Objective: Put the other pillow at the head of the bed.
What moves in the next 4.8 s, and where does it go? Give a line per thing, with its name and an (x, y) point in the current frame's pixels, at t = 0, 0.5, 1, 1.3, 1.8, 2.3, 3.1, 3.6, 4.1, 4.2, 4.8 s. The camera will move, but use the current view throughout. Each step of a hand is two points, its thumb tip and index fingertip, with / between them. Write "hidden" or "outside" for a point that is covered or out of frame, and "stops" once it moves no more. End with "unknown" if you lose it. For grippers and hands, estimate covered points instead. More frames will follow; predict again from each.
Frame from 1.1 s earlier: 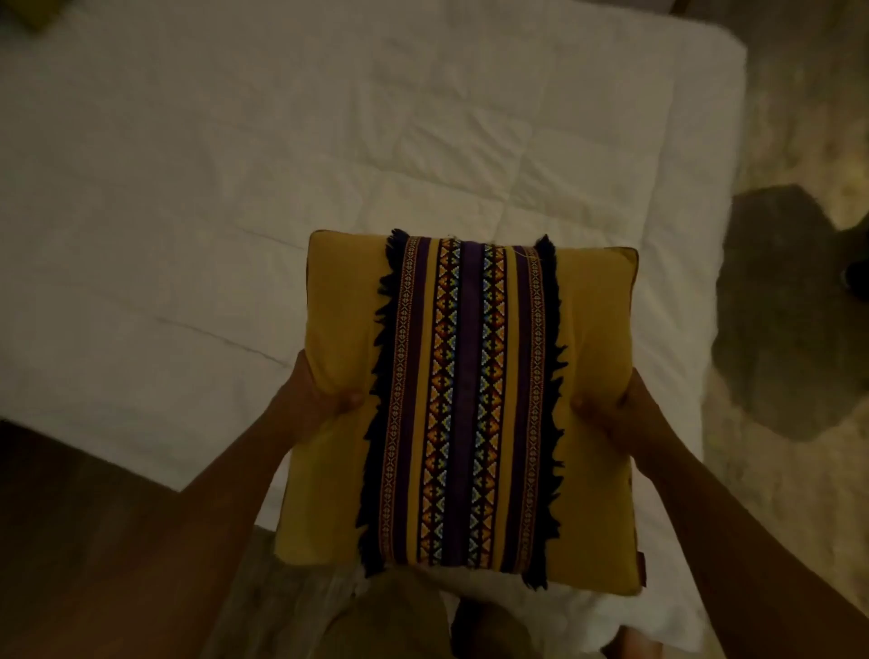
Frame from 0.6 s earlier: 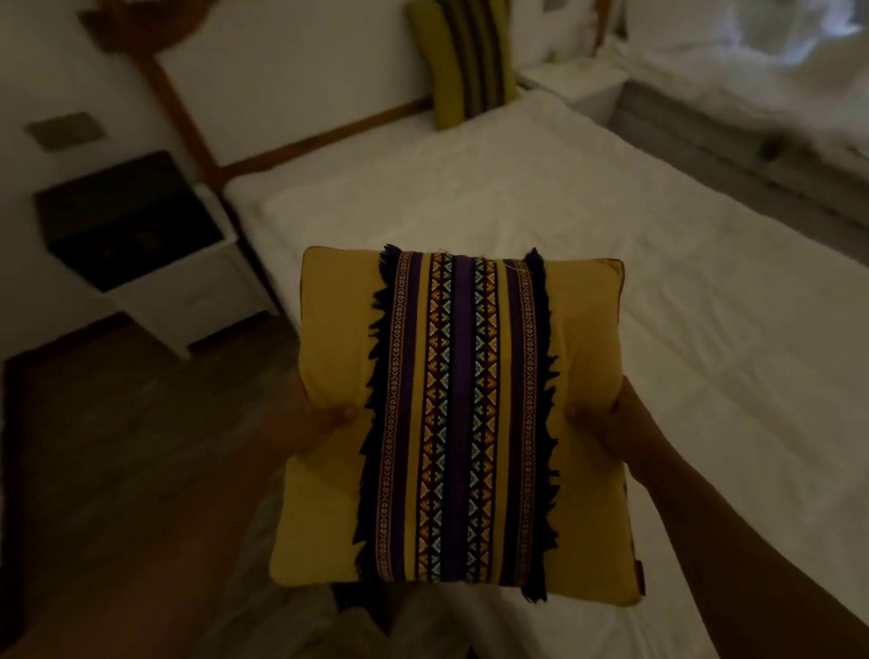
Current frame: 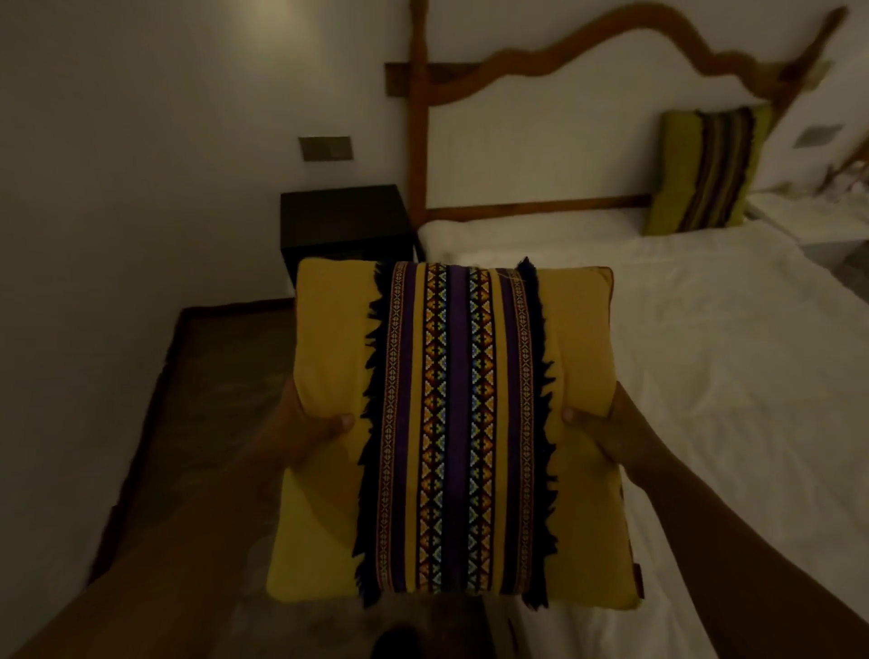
yellow pillow with purple patterned stripe: (456, 429) (438, 317) (455, 242) (470, 224) (497, 208) (527, 205) (547, 196) (548, 210) (548, 191) stops
left hand: (355, 420)/(313, 360) (359, 283)/(324, 256) (396, 197)/(361, 185) (416, 183)/(384, 171) (457, 149)/(430, 165) (485, 176)/(466, 176) (512, 183)/(499, 171) (512, 193)/(492, 189) (505, 182)/(497, 180) (505, 174)/(495, 174) (515, 136)/(507, 123)
right hand: (561, 411)/(575, 372) (512, 276)/(528, 256) (518, 199)/(530, 187) (526, 178)/(541, 175) (540, 177)/(547, 169) (571, 178)/(577, 176) (589, 182)/(594, 167) (586, 188)/(594, 185) (569, 192)/(579, 187) (568, 182)/(576, 176) (563, 149)/(576, 142)

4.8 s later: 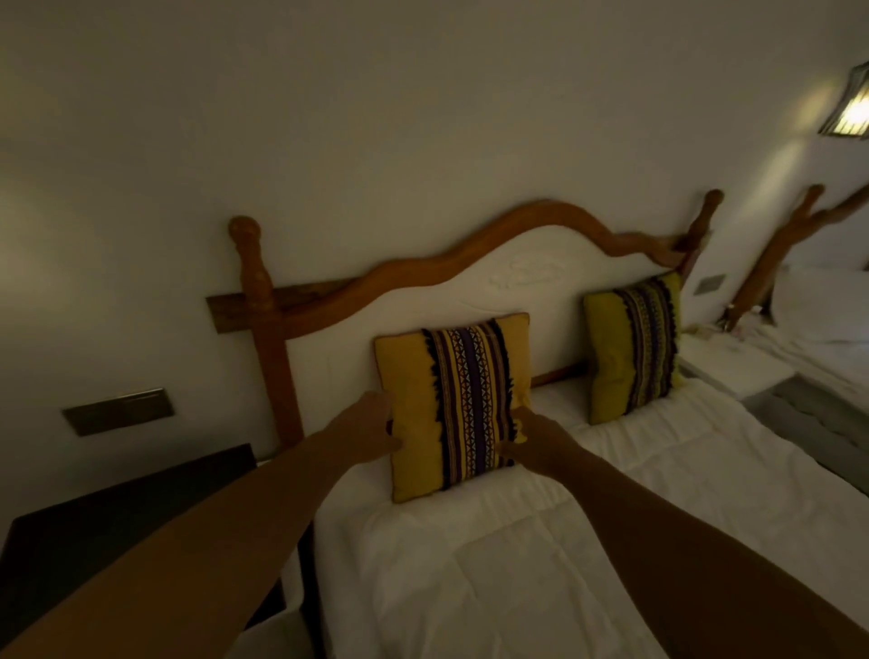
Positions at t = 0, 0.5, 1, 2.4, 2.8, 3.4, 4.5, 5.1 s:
yellow pillow with purple patterned stripe: (464, 404) (464, 404) (464, 404) (467, 396) (472, 409) (447, 403) (407, 414) (404, 414)
left hand: (412, 442)/(397, 403) (418, 510)/(401, 453) (420, 495)/(403, 448) (424, 412)/(396, 403) (422, 420)/(393, 410) (392, 430)/(382, 422) (347, 448)/(331, 438) (350, 440)/(334, 433)
right hand: (494, 446)/(507, 418) (529, 491)/(538, 455) (527, 490)/(539, 458) (518, 394)/(534, 393) (511, 390)/(525, 384) (493, 384)/(498, 375) (450, 387)/(461, 392) (462, 415)/(471, 408)

